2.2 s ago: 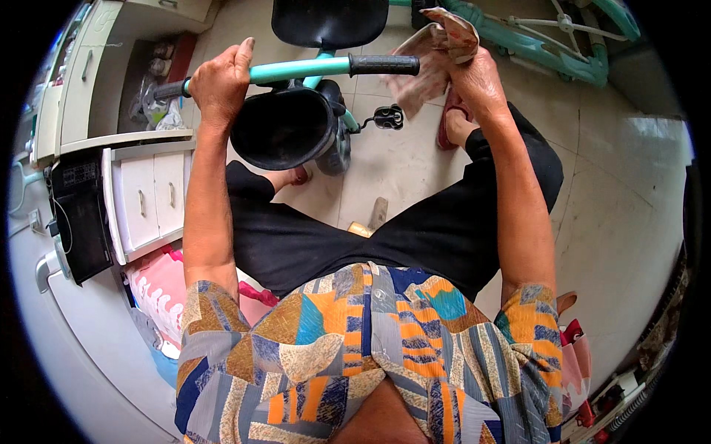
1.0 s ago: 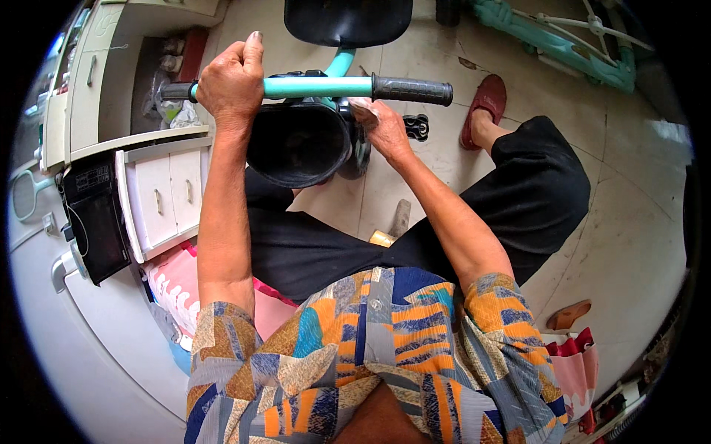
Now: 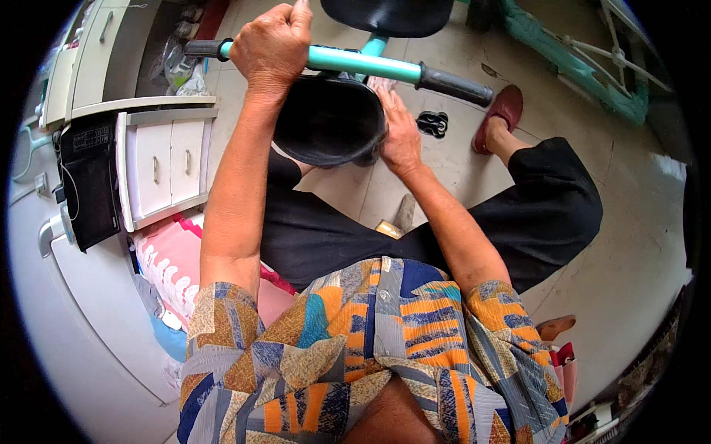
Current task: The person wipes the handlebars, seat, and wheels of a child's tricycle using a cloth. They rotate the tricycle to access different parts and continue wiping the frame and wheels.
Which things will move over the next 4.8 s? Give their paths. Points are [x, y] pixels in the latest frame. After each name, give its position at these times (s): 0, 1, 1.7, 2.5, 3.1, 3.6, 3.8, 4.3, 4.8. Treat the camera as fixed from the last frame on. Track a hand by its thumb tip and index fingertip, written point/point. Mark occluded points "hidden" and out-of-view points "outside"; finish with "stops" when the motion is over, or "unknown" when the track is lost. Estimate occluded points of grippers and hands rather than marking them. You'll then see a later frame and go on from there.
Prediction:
pink patterned cloth: [381, 85] [348, 158] [382, 134] [382, 63] [386, 101] [375, 69] [377, 64] [373, 90] [387, 126]
left hand: [302, 1]/[293, 24] [291, 3]/[288, 22] [287, 1]/[283, 18] [290, 7]/[288, 24] [293, 2]/[289, 23] [288, 8]/[289, 28] [291, 10]/[291, 29] [292, 2]/[289, 22] [289, 2]/[288, 20]
right hand: [374, 124]/[373, 98] [354, 178]/[342, 153] [399, 132]/[394, 120] [368, 72]/[362, 72] [364, 144]/[362, 117] [374, 82]/[373, 76] [377, 70]/[378, 70] [379, 107]/[376, 98] [354, 143]/[355, 132]

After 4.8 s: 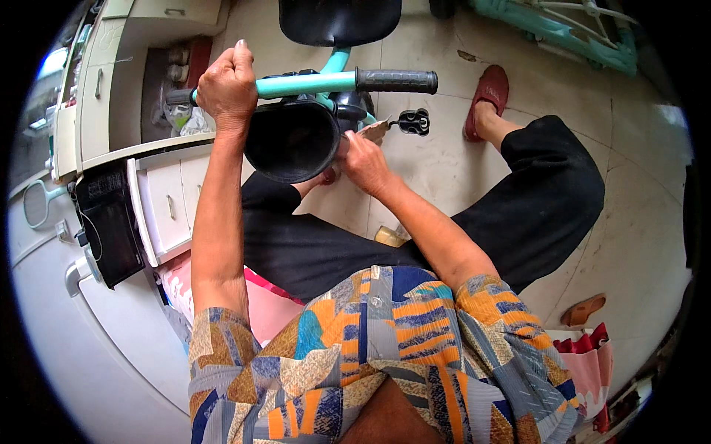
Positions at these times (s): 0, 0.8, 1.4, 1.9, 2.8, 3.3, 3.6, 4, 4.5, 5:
teal and black child's tricycle: [324, 85] [324, 86] [324, 83] [322, 84] [283, 65] [282, 84] [284, 90] stops
pink patterned cloth: [370, 133] [362, 149] [391, 135] [395, 99] [323, 90] [316, 73] [322, 25] [290, 35] [289, 24] [280, 73]
left hand: [240, 43]/[247, 57] [238, 45]/[245, 58] [238, 44]/[245, 55] [246, 37]/[251, 57] [280, 55]/[275, 63] [220, 62]/[221, 62] [223, 65]/[225, 64] [240, 68]/[229, 62] [253, 66]/[249, 53] [225, 84]/[236, 66]
right hand: [341, 156]/[339, 145] [364, 190]/[365, 187] [356, 122]/[348, 109] [414, 91]/[405, 80] [319, 94]/[316, 79] [297, 67]/[326, 81] outside [282, 5]/outside outside [298, 66]/[291, 55]

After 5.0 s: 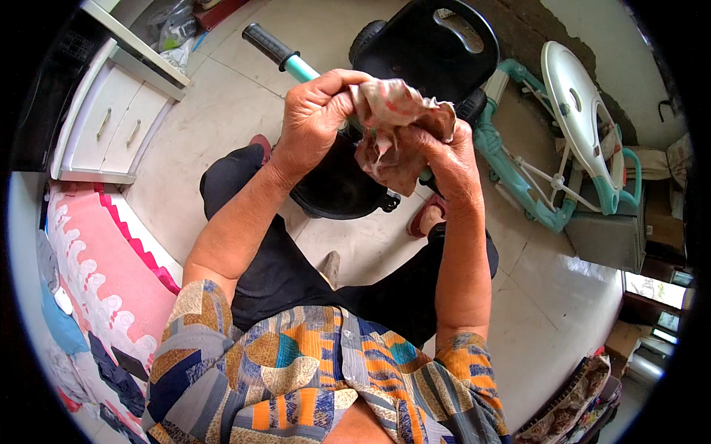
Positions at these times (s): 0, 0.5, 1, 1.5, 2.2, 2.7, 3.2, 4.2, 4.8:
teal and black child's tricycle: [353, 150] [353, 150] [353, 150] [388, 94] [377, 97] [348, 109] [347, 133] [366, 91] [352, 111]
pink patterned cloth: [394, 124] [369, 117] [337, 101] [332, 100] [341, 102] [371, 124] [293, 46] [325, 92] [338, 77]
left hand: [354, 88]/[370, 83] [299, 79]/[311, 61] [297, 90]/[309, 89] [323, 97]/[318, 116] [281, 23]/[277, 23] [276, 21]/[277, 21] [277, 21]/[282, 19] [279, 20]/[283, 15] [264, 63]/[245, 58]
right hand: [406, 130]/[402, 114] [402, 127]/[408, 95] [357, 131]/[364, 99] [350, 130]/[358, 91] [349, 136]/[376, 127] [376, 159]/[397, 140] [282, 76]/[319, 74] [334, 127]/[362, 113] [352, 115]/[369, 105]

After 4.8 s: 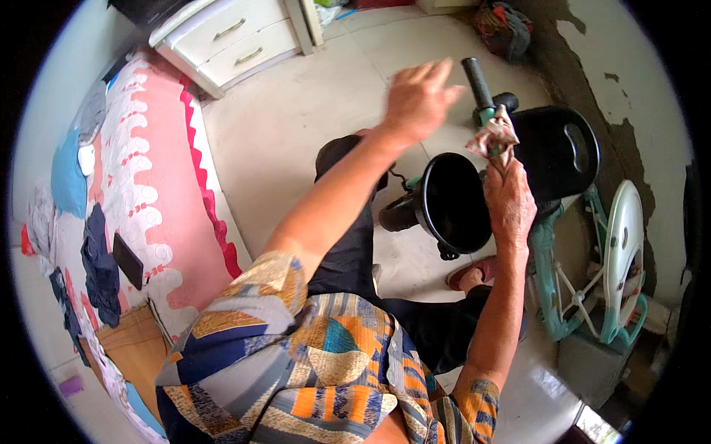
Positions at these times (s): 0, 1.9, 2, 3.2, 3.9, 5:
teal and black child's tricycle: [494, 169] [495, 214] [496, 216] [487, 198] [480, 190] [478, 192]
pink patterned cloth: [494, 137] [522, 204] [522, 202] [465, 117] [499, 206] [491, 252]
left hand: [455, 90]/[440, 74] [512, 223]/[509, 203] [512, 233]/[514, 211] [472, 59]/[445, 62] [473, 62]/[451, 65] [468, 57]/[444, 64]
right hand: [491, 171]/[503, 171] [532, 222]/[525, 226] [531, 220]/[523, 223] [448, 140]/[477, 127] [485, 238]/[502, 238] [503, 220]/[493, 228]

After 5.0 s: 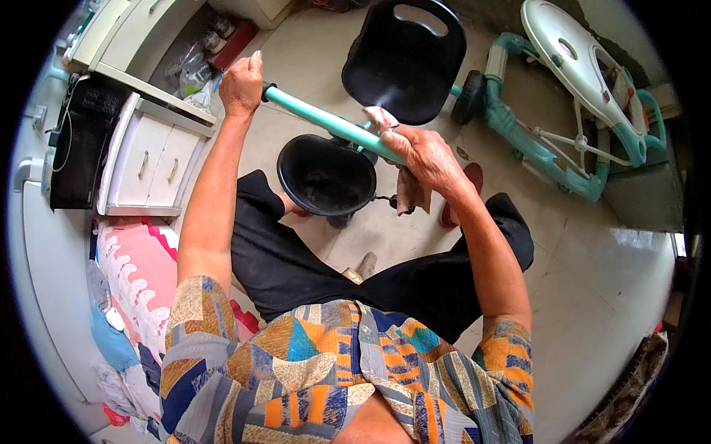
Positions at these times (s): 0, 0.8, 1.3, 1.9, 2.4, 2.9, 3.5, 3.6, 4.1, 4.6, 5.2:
teal and black child's tricycle: [355, 133] [372, 134] [373, 134] [374, 136] [355, 129] [365, 131] [370, 135] [375, 133] [378, 128] [367, 132] [365, 132]
pink patterned cloth: [407, 172] [411, 119] [320, 122] [331, 142] [405, 184] [291, 126] [347, 139] [368, 139] [381, 147] [289, 111] [298, 115]
left hand: [257, 52]/[256, 71] [361, 88]/[376, 79] [302, 137]/[310, 109] [333, 122]/[320, 114] [426, 162]/[428, 139] [284, 113]/[301, 90] [345, 137]/[359, 109] [362, 142]/[378, 111] [377, 144]/[394, 119] [273, 115]/[290, 88] [279, 117]/[297, 90]
right hand: [383, 137]/[395, 149] [428, 112]/[422, 102] [414, 129]/[419, 146] [424, 125]/[425, 146] [436, 123]/[434, 139] [432, 120]/[425, 139] [430, 121]/[424, 137] [435, 121]/[430, 137] stops

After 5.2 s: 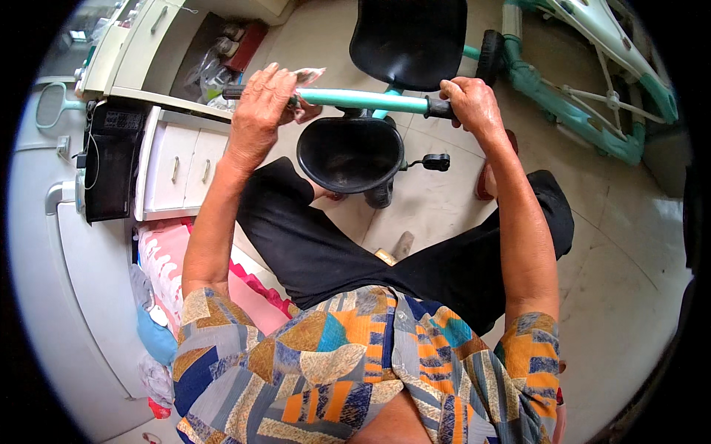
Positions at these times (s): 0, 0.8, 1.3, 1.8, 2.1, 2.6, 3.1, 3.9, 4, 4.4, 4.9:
teal and black child's tricycle: [375, 104] [378, 104] [372, 105] [373, 106] [373, 107] [378, 110] [383, 110] [391, 109] stops
pink patterned cloth: [300, 98] [342, 125] [400, 155] [278, 141] [312, 121] [348, 168] [343, 113] [478, 83] [468, 91] [434, 109] [417, 100]
left hand: [283, 102]/[293, 74] [357, 141]/[347, 120] [410, 202]/[420, 186] [247, 151]/[245, 138] [308, 133]/[308, 119] [347, 198]/[352, 181] [323, 110]/[320, 90] [378, 74]/[374, 74] [385, 91]/[373, 94] [402, 93]/[378, 106] [392, 88]/[371, 101]
right hand: [447, 81]/[445, 101] [444, 80]/[444, 102] [444, 80]/[443, 99] [445, 81]/[443, 100] [444, 82]/[443, 101] [443, 85]/[441, 101] [448, 87]/[443, 102] [501, 49]/[490, 44] [481, 58]/[471, 59] [436, 87]/[447, 94] [424, 97]/[428, 99]

